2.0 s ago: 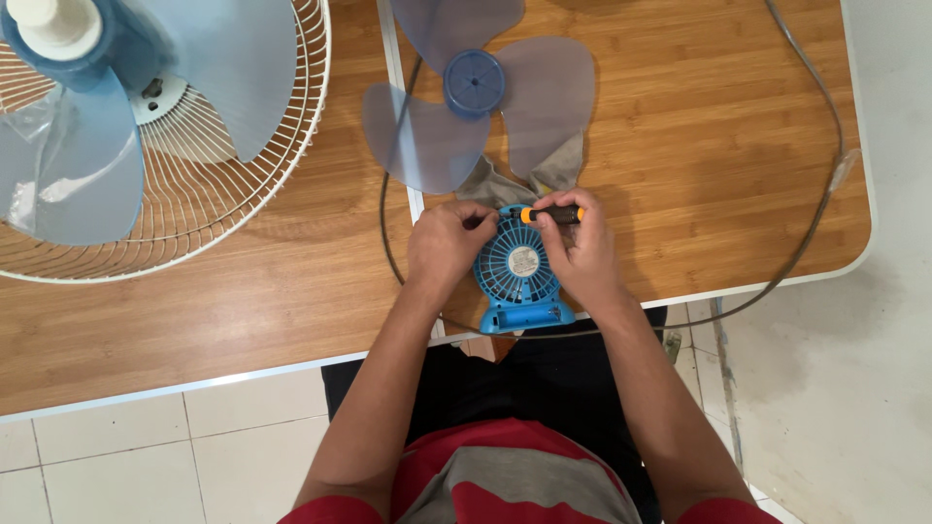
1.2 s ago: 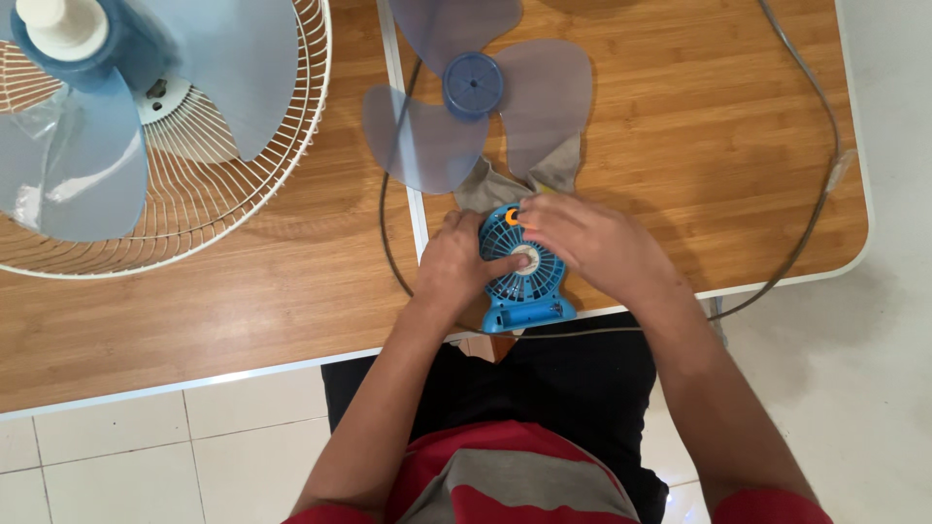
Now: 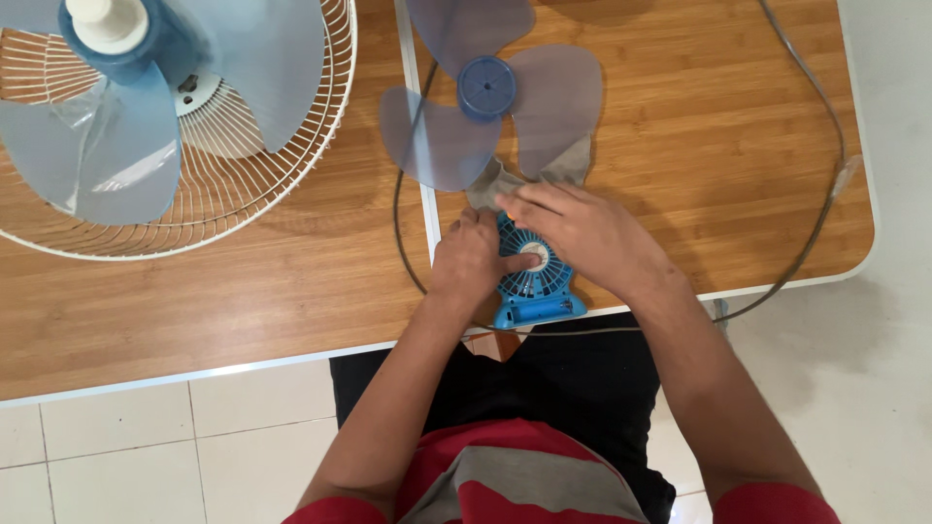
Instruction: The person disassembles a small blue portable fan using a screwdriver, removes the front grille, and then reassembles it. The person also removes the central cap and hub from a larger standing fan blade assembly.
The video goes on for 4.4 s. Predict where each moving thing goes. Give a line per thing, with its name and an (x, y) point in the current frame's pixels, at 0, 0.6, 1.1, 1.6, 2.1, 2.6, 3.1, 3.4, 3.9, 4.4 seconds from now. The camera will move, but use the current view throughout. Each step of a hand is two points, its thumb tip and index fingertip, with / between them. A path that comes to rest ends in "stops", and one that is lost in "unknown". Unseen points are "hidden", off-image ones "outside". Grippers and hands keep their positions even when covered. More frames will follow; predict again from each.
left hand: (540, 267)/(485, 221) (539, 266)/(494, 202) (540, 267)/(495, 217) (541, 265)/(493, 214) (542, 267)/(490, 200) (543, 265)/(490, 199) (541, 265)/(483, 192) stops
right hand: (530, 226)/(506, 197) (529, 219)/(508, 187) (531, 217)/(507, 175) (537, 212)/(519, 167) (533, 204)/(536, 157) (515, 208)/(520, 174) (532, 220)/(512, 176) (515, 208)/(545, 200) (508, 211)/(530, 204) (536, 206)/(516, 182)

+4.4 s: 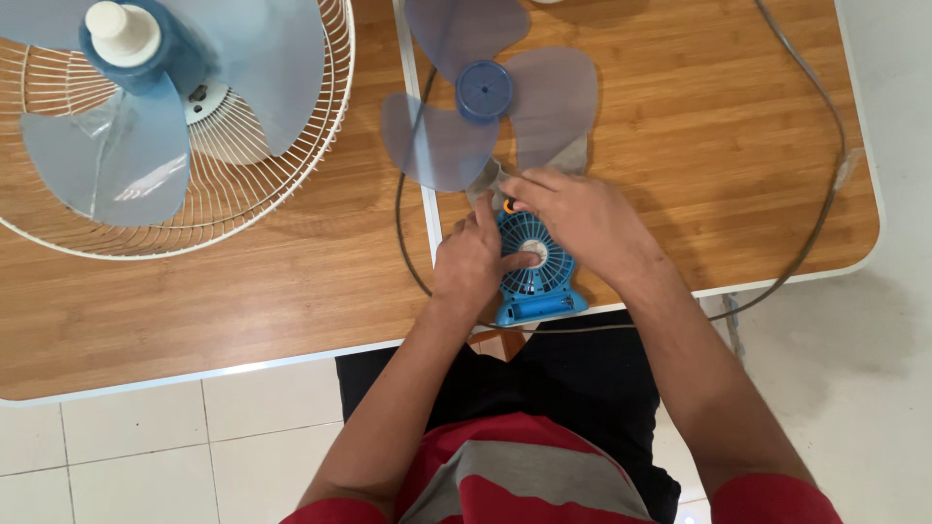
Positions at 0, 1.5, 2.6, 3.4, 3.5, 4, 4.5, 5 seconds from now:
left hand: (540, 263)/(483, 194) (540, 265)/(485, 204) (539, 266)/(487, 200) (538, 265)/(472, 181) (541, 266)/(471, 182) (538, 266)/(475, 182) (540, 267)/(486, 236) (540, 267)/(486, 233)
right hand: (530, 206)/(510, 184) (523, 220)/(498, 179) (516, 221)/(503, 182) (499, 200)/(534, 193) (512, 198)/(529, 180) (511, 203)/(540, 197) (519, 220)/(512, 195) (526, 217)/(530, 197)

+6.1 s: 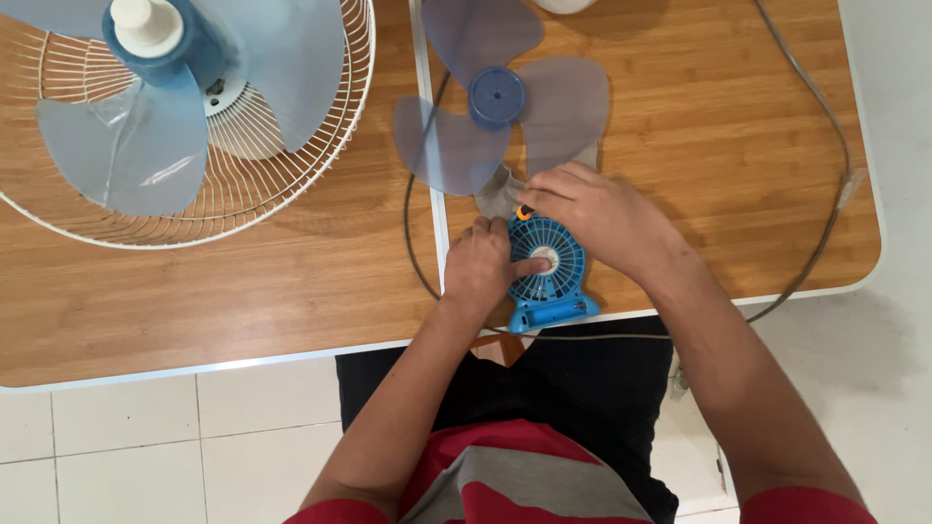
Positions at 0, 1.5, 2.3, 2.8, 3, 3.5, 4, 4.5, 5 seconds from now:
orange and black screwdriver: (526, 211) (532, 214) (535, 211) (528, 215) (530, 213) (24, 4) (538, 211) (538, 202) (604, 190)
right hand: (546, 218)/(524, 199) (556, 224)/(529, 202) (540, 211)/(554, 191) (538, 230)/(529, 211) (535, 231)/(537, 204) (510, 201)/(559, 197) (556, 220)/(541, 195) (525, 212)/(560, 194) (640, 164)/(655, 209)

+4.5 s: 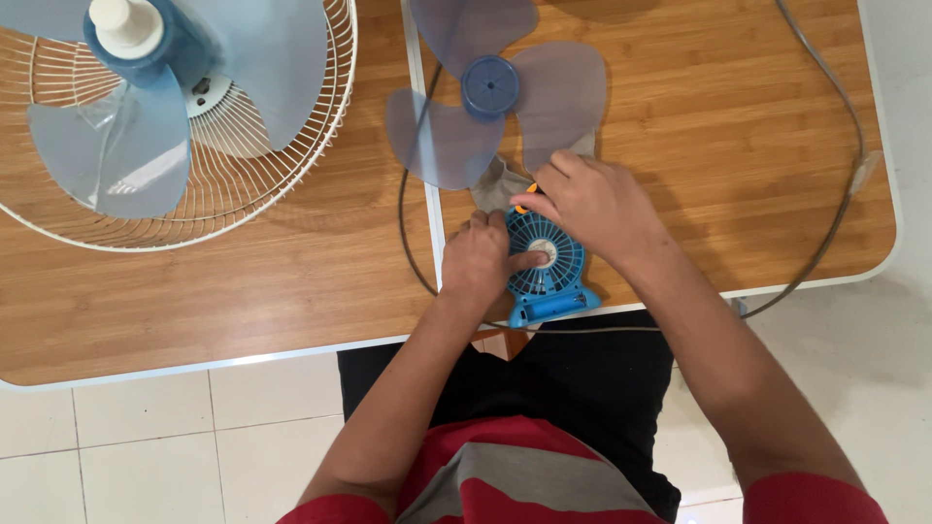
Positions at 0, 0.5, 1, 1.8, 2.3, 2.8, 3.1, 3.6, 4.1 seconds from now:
small blue portable fan: (545, 261) (547, 264) (535, 259) (417, 222) (384, 239) (398, 245) (418, 241) (422, 240) (426, 239)
orange and black screwdriver: (527, 195) (597, 181) (648, 203) (639, 204) stops
left hand: (549, 266)/(495, 231) (551, 269)/(499, 225) (539, 260)/(497, 213) (398, 209)/(359, 165) (357, 226)/(323, 196) (373, 229)/(340, 199) (396, 226)/(361, 191) (404, 223)/(371, 185) (409, 223)/(378, 186)
right hand: (515, 205)/(551, 186) (634, 153)/(651, 198) (662, 212)/(680, 216) (501, 254)/(502, 237) (461, 261)/(461, 246) (478, 246)/(483, 240) (467, 246)/(469, 241) (461, 254)/(472, 245) (494, 224)/(502, 225)

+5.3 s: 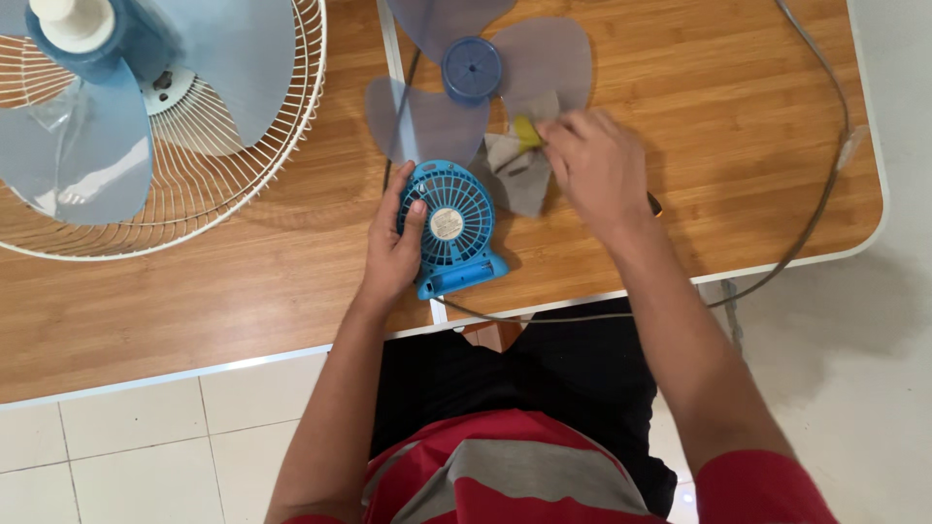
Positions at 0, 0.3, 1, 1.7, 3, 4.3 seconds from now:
small blue portable fan: (449, 230) (460, 230) (474, 231) (471, 230) (485, 230) (490, 232)
gray cloth with yellow patch: (521, 150) (508, 105) (526, 126) stops
left hand: (422, 201)/(410, 165) (436, 203)/(425, 166) (451, 200)/(437, 167) (455, 207)/(419, 180) (459, 241)/(443, 195) (460, 241)/(445, 194)
right hand: (548, 145)/(543, 130) (538, 96)/(525, 78) (569, 212)/(574, 199) (572, 218)/(570, 209) (479, 283)/(453, 276) (521, 241)/(513, 214)

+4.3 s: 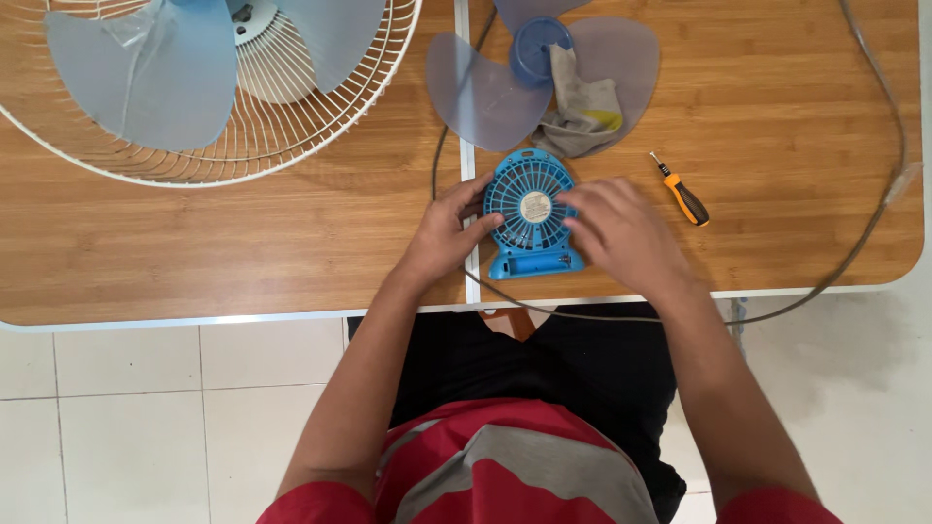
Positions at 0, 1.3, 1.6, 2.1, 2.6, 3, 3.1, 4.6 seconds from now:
small blue portable fan: (533, 214) (647, 171) (712, 133) (745, 100) (757, 92) (762, 87) stops
left hand: (502, 219)/(493, 169) (637, 188)/(632, 125) (689, 188)/(691, 131) (715, 130)/(724, 107) (720, 119)/(730, 95) (716, 128)/(730, 98) (714, 129)/(726, 103) (295, 190)/(283, 173)
right hand: (568, 227)/(564, 198) (644, 237)/(710, 171) (697, 191)/(781, 135) (743, 149)/(811, 111) (761, 141)/(799, 117) (765, 130)/(824, 109) (776, 121)/(833, 114) (455, 166)/(480, 126)

